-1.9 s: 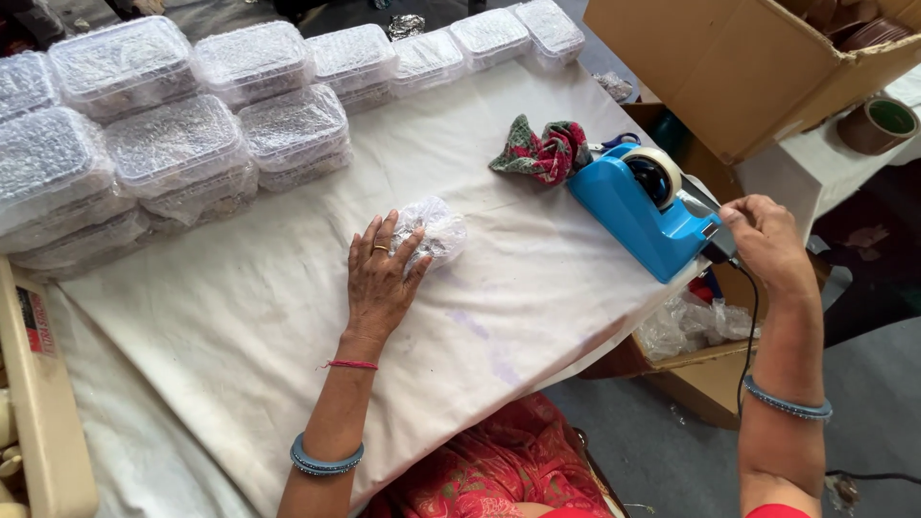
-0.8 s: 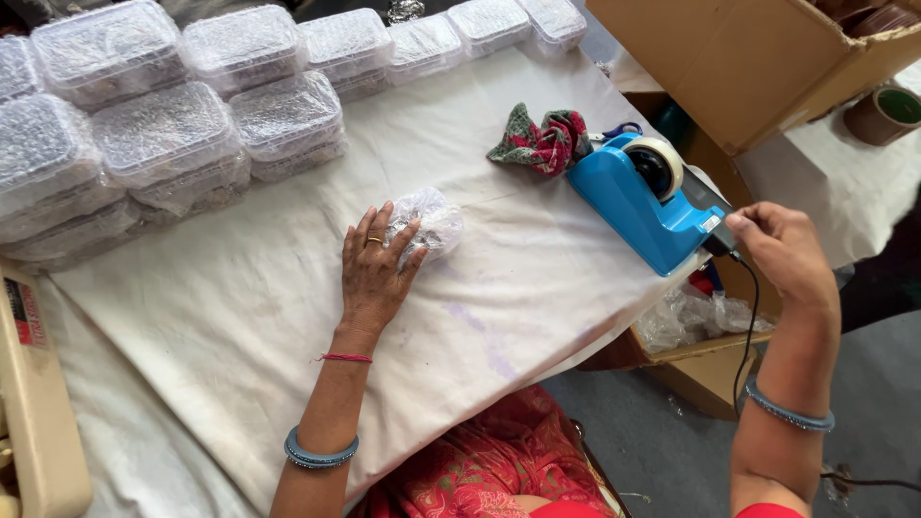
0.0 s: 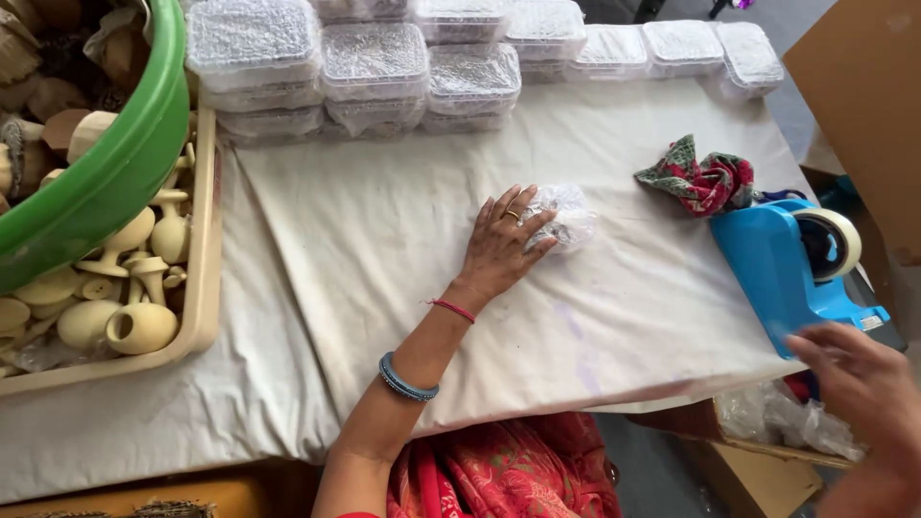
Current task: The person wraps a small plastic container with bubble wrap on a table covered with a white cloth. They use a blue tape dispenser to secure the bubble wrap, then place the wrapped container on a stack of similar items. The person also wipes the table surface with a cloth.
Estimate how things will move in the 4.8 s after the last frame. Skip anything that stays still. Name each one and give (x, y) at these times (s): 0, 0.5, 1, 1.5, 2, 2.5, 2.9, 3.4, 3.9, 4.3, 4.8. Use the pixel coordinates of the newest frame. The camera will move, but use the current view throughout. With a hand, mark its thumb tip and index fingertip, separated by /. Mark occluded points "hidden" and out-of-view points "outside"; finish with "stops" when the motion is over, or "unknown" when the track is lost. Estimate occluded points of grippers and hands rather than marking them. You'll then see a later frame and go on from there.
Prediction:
left hand: (556, 242)/(553, 215) (552, 243)/(550, 214) (552, 241)/(549, 212) (554, 245)/(554, 209) (552, 244)/(555, 210) (552, 240)/(552, 211) (551, 237)/(552, 210) (516, 200)/(518, 167) (536, 250)/(507, 183) (527, 234)/(506, 185) (535, 235)/(513, 186)
right hand: (792, 345)/(801, 341) (583, 225)/(567, 219) (579, 204)/(566, 222) (567, 208)/(566, 223) (565, 226)/(580, 220) (566, 243)/(591, 263) (568, 246)/(594, 256) (599, 210)/(605, 205) (587, 200)/(588, 186) (590, 226)/(598, 203) (896, 294)/(906, 288)

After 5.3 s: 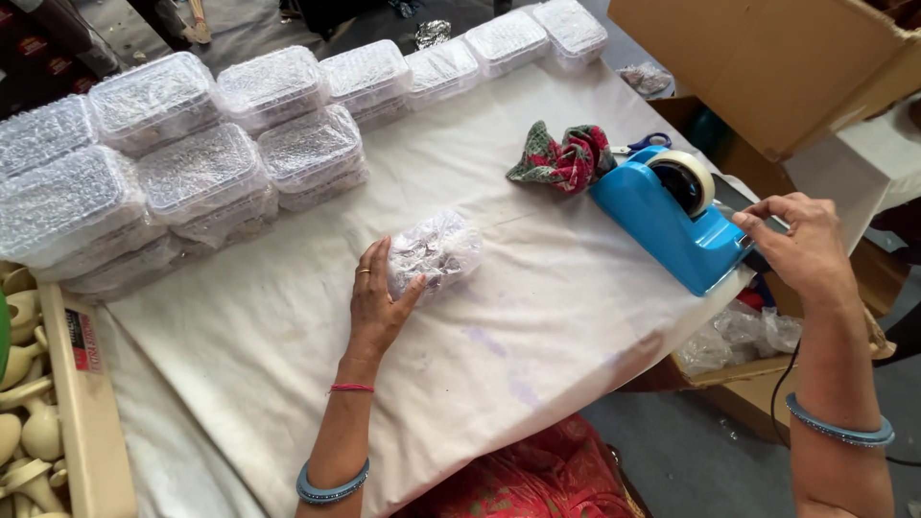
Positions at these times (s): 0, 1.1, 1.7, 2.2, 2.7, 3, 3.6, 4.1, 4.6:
left hand: (426, 279)/(389, 239) (427, 277)/(392, 241) (436, 274)/(397, 235) (434, 271)/(396, 232) (434, 269)/(397, 231) (432, 270)/(396, 231) (442, 274)/(397, 233) stops
right hand: (734, 221)/(747, 218) (774, 251)/(774, 253) (562, 296)/(556, 288) (460, 269)/(433, 252) (472, 276)/(432, 265) (472, 262)/(432, 260) (467, 251)/(430, 255) (443, 194)/(430, 189) (429, 259)/(423, 199)

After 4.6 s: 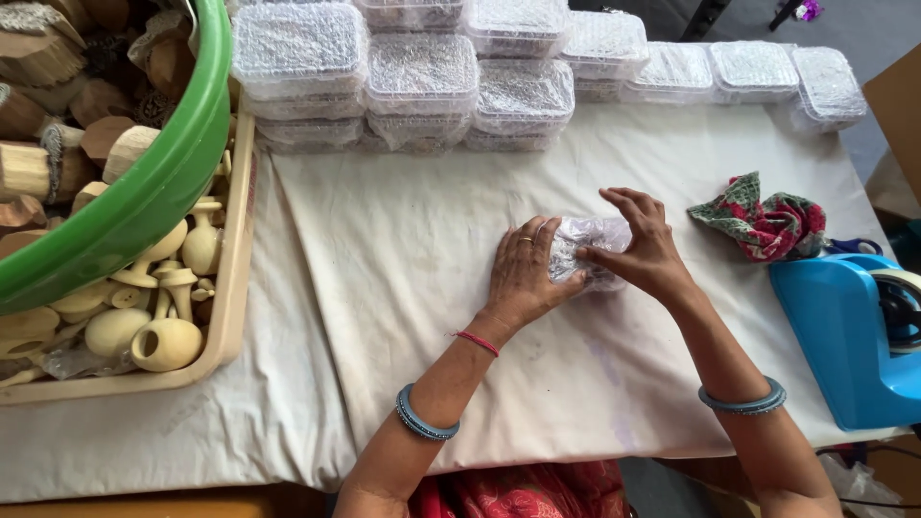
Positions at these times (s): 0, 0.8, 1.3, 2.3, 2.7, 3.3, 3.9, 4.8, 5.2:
bubble-wrapped plastic container: (591, 253) (590, 258) (587, 243) (577, 246) (575, 249) (574, 239) (574, 239) (590, 220) (593, 219)
left hand: (583, 281)/(556, 219) (571, 251)/(532, 199) (559, 246)/(548, 206) (579, 280)/(537, 201) (573, 265)/(535, 198) (492, 197)/(486, 164) (481, 186)/(491, 163) (474, 190)/(490, 165) (546, 209)/(542, 196)
right hand: (579, 258)/(601, 196) (629, 244)/(629, 227) (614, 260)/(621, 216) (594, 235)/(601, 195) (603, 225)/(603, 193) (652, 185)/(640, 163) (638, 183)/(617, 166) (624, 211)/(614, 196) (626, 207)/(615, 196)

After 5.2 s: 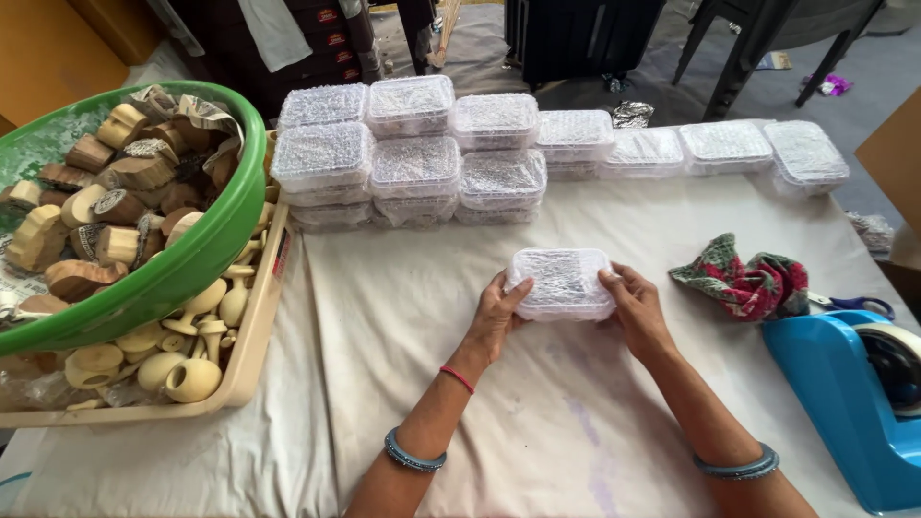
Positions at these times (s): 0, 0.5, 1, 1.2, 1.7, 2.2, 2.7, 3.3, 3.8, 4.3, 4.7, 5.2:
bubble-wrapped plastic container: (561, 283) (545, 279) (534, 274) (534, 276) (533, 274) (530, 276) (540, 281) (551, 289) (546, 300) (504, 126) (474, 104) (410, 167)
left hand: (523, 277)/(528, 268) (514, 279)/(511, 265) (510, 278)/(506, 261) (507, 279)/(504, 262) (509, 280)/(504, 261) (505, 281)/(503, 262) (516, 284)/(515, 260) (519, 284)/(518, 269) (519, 288)/(518, 274) (482, 303)/(480, 286) (484, 313)/(487, 297) (492, 310)/(495, 298)
right hand: (603, 273)/(599, 264) (600, 266)/(613, 251) (587, 275)/(594, 261) (592, 270)/(598, 258) (582, 279)/(597, 256) (586, 283)/(596, 252) (570, 297)/(585, 249) (567, 327)/(579, 257) (562, 336)/(560, 260) (522, 165)/(524, 96) (490, 141)/(488, 78) (430, 192)/(421, 143)

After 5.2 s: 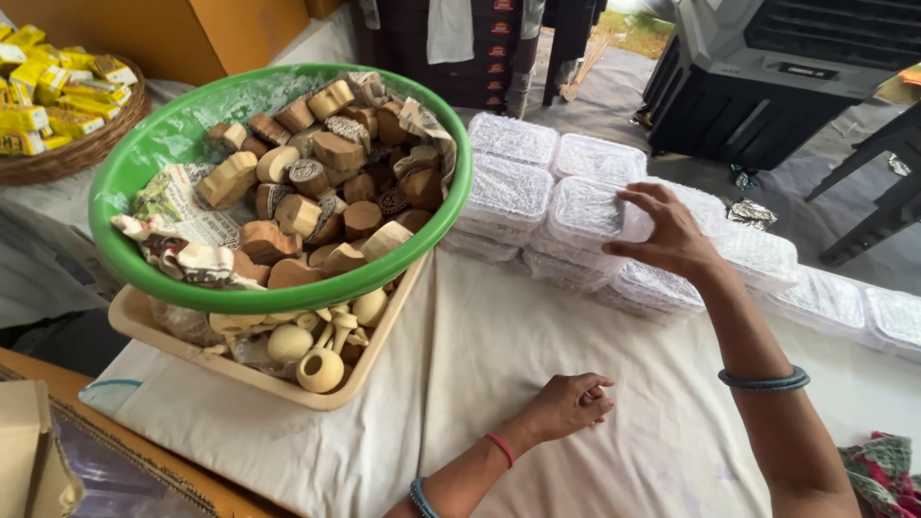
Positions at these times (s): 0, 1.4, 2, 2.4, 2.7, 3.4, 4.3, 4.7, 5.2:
red and green patterned cloth: (881, 475) (872, 486) (821, 395) outside outside (711, 379) outside outside outside
left hand: (612, 405)/(613, 388) (599, 420)/(605, 403) (602, 422)/(606, 404) (603, 431)/(611, 415) (606, 433)/(612, 416) (562, 357)/(568, 344) (518, 341)/(529, 334) (547, 358)/(550, 352) (561, 378)/(560, 367)
right hand: (606, 254)/(617, 195) (857, 490)/(837, 451) (785, 401)/(792, 380) outside outside (662, 364)/(670, 346) outside outside outside

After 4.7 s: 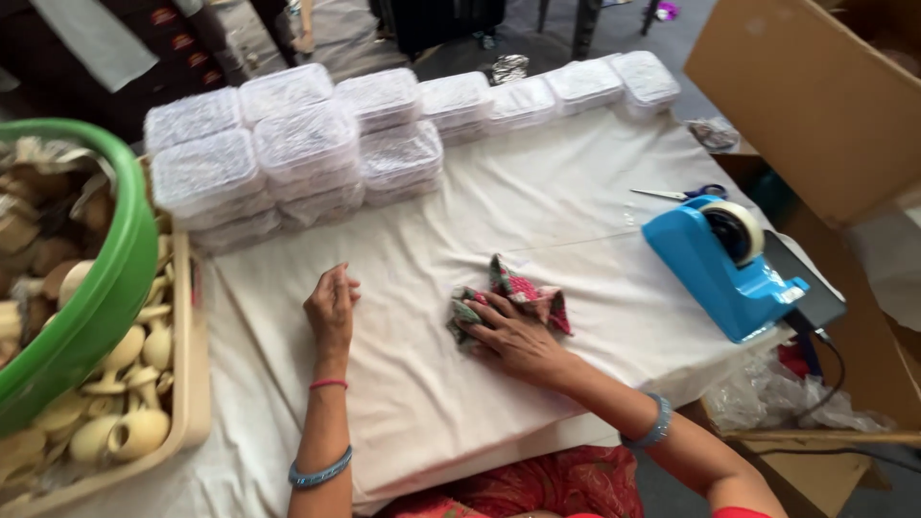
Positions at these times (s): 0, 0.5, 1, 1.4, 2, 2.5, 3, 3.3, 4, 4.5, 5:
red and green patterned cloth: (509, 304) (696, 317) (641, 260) (668, 280) (655, 295) (655, 295) (655, 278) (653, 287) hidden hidden hidden
blue-handled scissors: (686, 194) (686, 194) (686, 194) (686, 194) (686, 194) (682, 195) (667, 178) (667, 178) hidden hidden hidden
left hand: (341, 271)/(349, 266) (365, 277)/(365, 271) (365, 279)/(364, 273) (374, 283)/(372, 276) (370, 288)/(368, 278) (368, 290)/(367, 282) (366, 287)/(364, 278) (365, 286)/(363, 278) (391, 415)/(389, 374) outside outside
right hand: (490, 345)/(475, 316) (691, 338)/(698, 322) (607, 261)/(616, 238) (630, 281)/(643, 251) (632, 182)/(630, 179) (626, 171)/(629, 165) (612, 326)/(598, 274) (668, 194)/(691, 157) (538, 238)/(534, 224) (521, 251)/(521, 241) (524, 262)/(520, 251)

